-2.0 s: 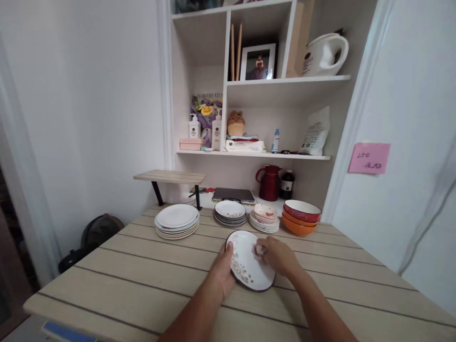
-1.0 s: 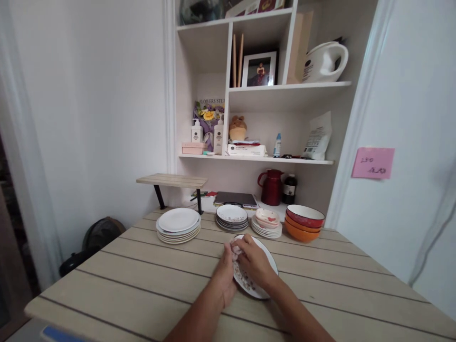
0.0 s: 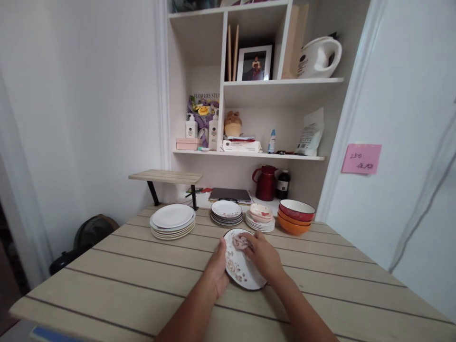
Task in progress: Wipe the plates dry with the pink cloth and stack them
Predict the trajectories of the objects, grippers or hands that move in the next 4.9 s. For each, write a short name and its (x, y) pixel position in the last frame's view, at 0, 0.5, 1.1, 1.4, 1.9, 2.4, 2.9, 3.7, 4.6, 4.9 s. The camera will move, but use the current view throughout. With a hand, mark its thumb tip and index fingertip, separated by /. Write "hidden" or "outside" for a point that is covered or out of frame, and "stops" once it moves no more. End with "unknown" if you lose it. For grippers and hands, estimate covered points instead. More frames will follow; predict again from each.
white floral plate with dark rim: (245, 259) (246, 261) (249, 263) (248, 263) (248, 263) (249, 263) (250, 264) (250, 267) stops
pink cloth: (241, 243) (244, 271) (256, 237) (241, 237) (246, 289) (241, 252) (258, 262) (248, 266) (242, 268) (248, 242)
left hand: (226, 238)/(239, 237) (222, 238)/(242, 239) (228, 239)/(242, 239) (225, 238)/(242, 238) (225, 238)/(245, 244) stops
right hand: (248, 248)/(241, 238) (254, 276)/(238, 272) (260, 238)/(256, 232) (249, 241)/(242, 234) (255, 287)/(239, 291) (248, 254)/(237, 244) (268, 265)/(260, 258) (258, 267)/(245, 261) (251, 274)/(242, 267) (255, 247)/(246, 237)

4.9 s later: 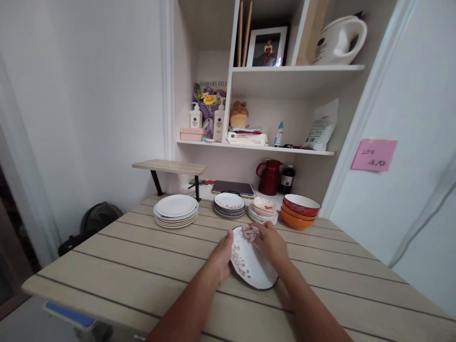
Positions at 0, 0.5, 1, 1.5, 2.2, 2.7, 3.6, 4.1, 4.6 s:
pink cloth: (250, 234) (242, 248) (244, 236) (254, 269) (245, 250) (264, 253) (262, 246) (239, 247) (266, 257)
right hand: (257, 239)/(248, 229) (252, 252)/(238, 244) (250, 238)/(241, 234) (262, 280)/(253, 275) (250, 259)/(243, 255) (269, 258)/(263, 254) (267, 248)/(264, 244) (242, 248)/(238, 244) (268, 257)/(267, 259)

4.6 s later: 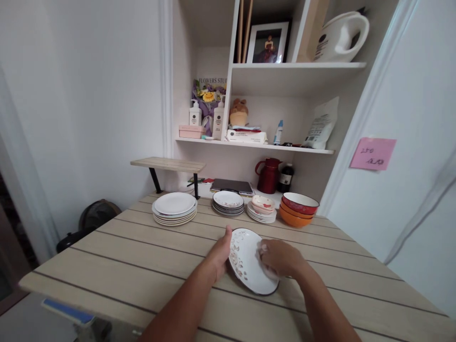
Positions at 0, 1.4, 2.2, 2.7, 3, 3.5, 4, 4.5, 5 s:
white floral plate with dark rim: (253, 261) (254, 263) (254, 264) (256, 268) (255, 267) (243, 251) (225, 232) (242, 241) (247, 246)
pink cloth: (264, 255) (250, 231) (241, 237) (245, 255) (247, 239) (243, 257) (281, 225) (266, 222) (266, 220)
left hand: (230, 227)/(247, 236) (234, 229)/(247, 236) (230, 227)/(248, 239) (233, 229)/(249, 240) (237, 231)/(247, 237) (235, 236)/(236, 232) (216, 227)/(213, 222) (232, 229)/(230, 222) (236, 231)/(234, 221)
right hand: (265, 254)/(265, 257) (253, 233)/(247, 228) (244, 237)/(241, 233) (241, 252)/(239, 248) (247, 236)/(244, 234) (251, 258)/(244, 254) (278, 223)/(276, 220) (262, 225)/(262, 220) (263, 225)/(260, 215)

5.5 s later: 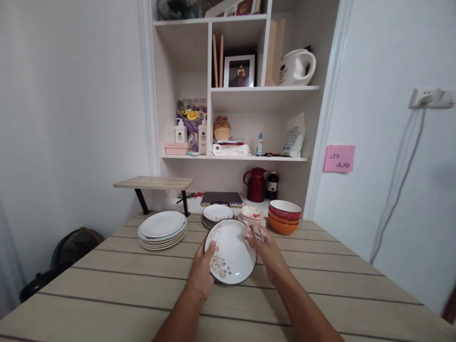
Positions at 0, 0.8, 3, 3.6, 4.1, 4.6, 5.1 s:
white floral plate with dark rim: (230, 252) (233, 242) (234, 258) (220, 242) (237, 260) (227, 250) (213, 241)
pink cloth: (255, 233) (259, 237) (257, 235) (245, 245) (256, 236) (252, 237) (235, 254)
left hand: (218, 241)/(216, 233) (220, 242)/(215, 228) (221, 246)/(225, 242) (214, 241)/(213, 234) (223, 248)/(222, 236) (218, 243)/(222, 241) (206, 241)/(210, 238)
right hand: (248, 236)/(249, 224) (248, 240)/(251, 228) (248, 238)/(248, 226) (234, 242)/(240, 234) (252, 245)/(246, 228) (243, 239)/(246, 225) (225, 249)/(227, 247)

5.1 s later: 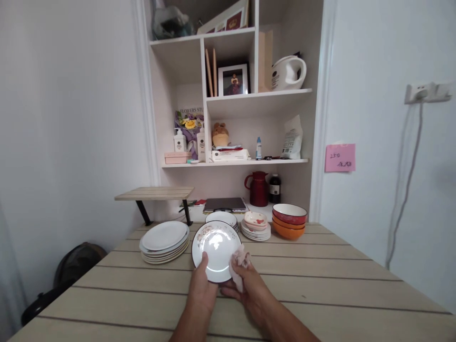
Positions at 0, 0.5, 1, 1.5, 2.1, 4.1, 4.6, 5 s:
white floral plate with dark rim: (217, 252) (222, 253) (240, 269) (236, 269) (233, 261) (226, 262) (228, 271) (240, 261)
pink cloth: (239, 265) (263, 234) (244, 256) (230, 262) (234, 272) (223, 258) (226, 266) (238, 257)
left hand: (209, 252)/(214, 248) (213, 253)/(216, 250) (228, 257)/(231, 253) (227, 257)/(231, 251) (220, 253)/(230, 249) (217, 259)/(221, 257) (219, 259)/(219, 255) (224, 254)/(220, 240)
right hand: (229, 260)/(231, 257) (258, 241)/(261, 225) (256, 253)/(246, 244) (236, 268)/(229, 255) (246, 274)/(234, 267) (249, 245)/(239, 247) (241, 259)/(230, 260) (253, 254)/(246, 253)

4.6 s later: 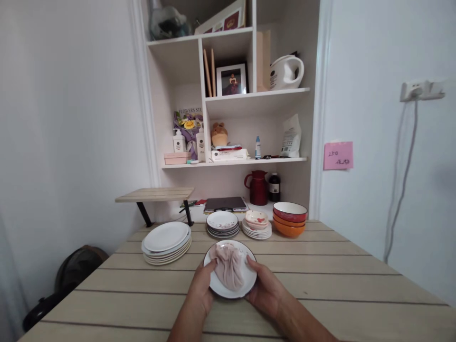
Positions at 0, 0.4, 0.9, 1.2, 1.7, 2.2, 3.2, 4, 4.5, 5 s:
white floral plate with dark rim: (230, 269) (242, 259) (232, 267) (229, 271) (248, 252) (235, 267) (254, 244) (252, 266) (249, 280) (246, 263)
pink cloth: (228, 264) (240, 255) (237, 254) (231, 251) (241, 254) (220, 249) (246, 257) (213, 247) (220, 255) (217, 251)
left hand: (221, 258)/(221, 253) (226, 253)/(222, 239) (248, 274)/(248, 253) (238, 264)/(241, 247) (240, 265)/(249, 250) (225, 258)/(229, 240) (245, 271)/(259, 258) (209, 245)/(210, 239) (232, 257)/(225, 245) (228, 252)/(226, 251)
right hand: (243, 257)/(232, 259) (255, 252)/(248, 251) (247, 254)/(242, 249) (243, 257)/(239, 250) (262, 240)/(257, 240) (247, 249)/(244, 247) (269, 234)/(256, 234) (257, 246)/(255, 238) (250, 254)/(247, 242) (254, 244)/(258, 234)

